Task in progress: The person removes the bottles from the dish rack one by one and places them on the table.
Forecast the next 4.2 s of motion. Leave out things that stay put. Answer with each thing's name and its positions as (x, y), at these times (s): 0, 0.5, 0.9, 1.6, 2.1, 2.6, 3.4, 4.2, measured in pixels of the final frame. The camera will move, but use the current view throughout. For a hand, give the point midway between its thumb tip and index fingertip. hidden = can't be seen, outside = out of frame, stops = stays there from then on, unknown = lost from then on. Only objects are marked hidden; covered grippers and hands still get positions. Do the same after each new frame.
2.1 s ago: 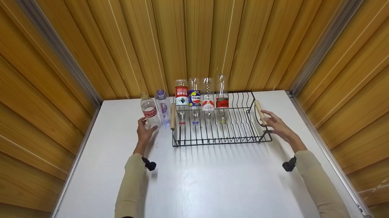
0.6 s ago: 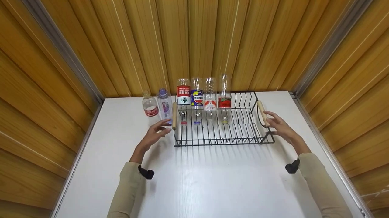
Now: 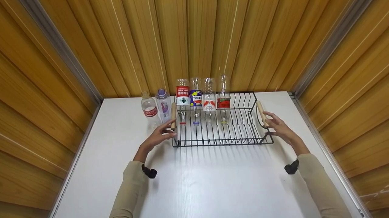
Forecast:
right hand: (269, 118) (269, 119) (270, 115) (248, 104) (236, 104) (230, 107) (228, 107) (232, 106)

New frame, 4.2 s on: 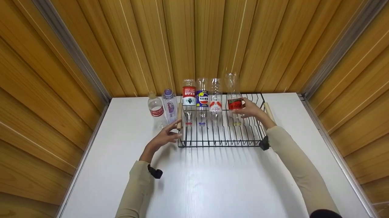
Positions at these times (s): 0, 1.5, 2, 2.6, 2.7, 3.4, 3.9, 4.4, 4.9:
clear bottle with red label and yellow neck ring: (235, 102) (225, 108) (223, 116) (225, 117) (224, 117) (217, 126) (215, 129) (216, 129) (211, 126)
left hand: (184, 129) (184, 129) (184, 129) (182, 127) (181, 126) (195, 130) (200, 135) (200, 133) (194, 133)
right hand: (239, 107) (237, 113) (237, 117) (240, 119) (239, 119) (234, 126) (232, 130) (236, 128) (258, 117)

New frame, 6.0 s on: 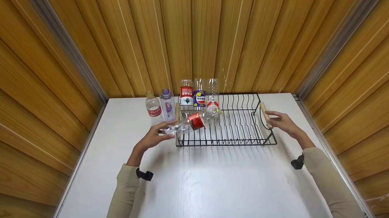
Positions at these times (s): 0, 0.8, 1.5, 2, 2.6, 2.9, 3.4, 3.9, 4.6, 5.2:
clear bottle with red label and yellow neck ring: (192, 122) (174, 114) (154, 116) (140, 120) (140, 128) (139, 126) (140, 117) (141, 113) stops
left hand: (177, 131) (165, 128) (160, 131) (153, 134) (146, 139) (146, 135) (146, 127) (147, 124) (145, 124) (143, 134)

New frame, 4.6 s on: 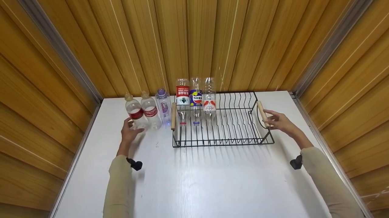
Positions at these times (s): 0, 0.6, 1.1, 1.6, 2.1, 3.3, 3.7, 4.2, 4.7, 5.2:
left hand: (140, 125) (139, 135) (162, 131) (177, 129) stops
right hand: (269, 118) (269, 117) (269, 117) (268, 118) (268, 118) (250, 110) (234, 110) (220, 108) (218, 107) (216, 108)

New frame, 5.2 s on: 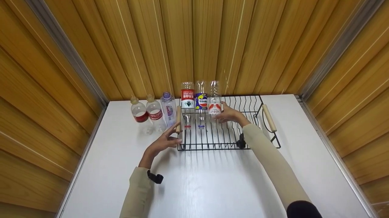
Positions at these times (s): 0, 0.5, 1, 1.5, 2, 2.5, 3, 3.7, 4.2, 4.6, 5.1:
clear bottle with white and red label: (215, 106) (219, 106) (225, 104) (230, 104) (232, 105) (227, 109) (220, 120) (221, 125) (218, 128) (215, 131) (215, 134)
left hand: (183, 133) (183, 133) (184, 133) (184, 133) (184, 133) (184, 133) (183, 133) (181, 132) (184, 129) (195, 135) (200, 137)
right hand: (221, 111) (224, 112) (230, 110) (234, 111) (239, 113) (237, 117) (237, 122) (239, 124) (236, 127) (234, 130) (233, 132)

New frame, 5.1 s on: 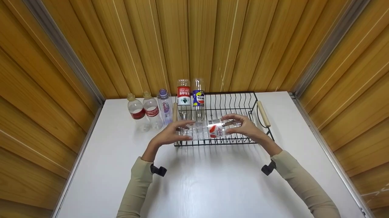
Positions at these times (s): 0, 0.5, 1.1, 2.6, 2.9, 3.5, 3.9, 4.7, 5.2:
clear bottle with white and red label: (211, 130) (208, 126) (194, 119) (173, 116) (170, 117) (149, 120) (135, 124) (127, 134) (127, 133)
left hand: (196, 133) (194, 131) (181, 125) (170, 128) (167, 128) (152, 132) (142, 135) (133, 144) (134, 141)
right hand: (228, 127) (234, 122) (260, 112) (269, 119) stops

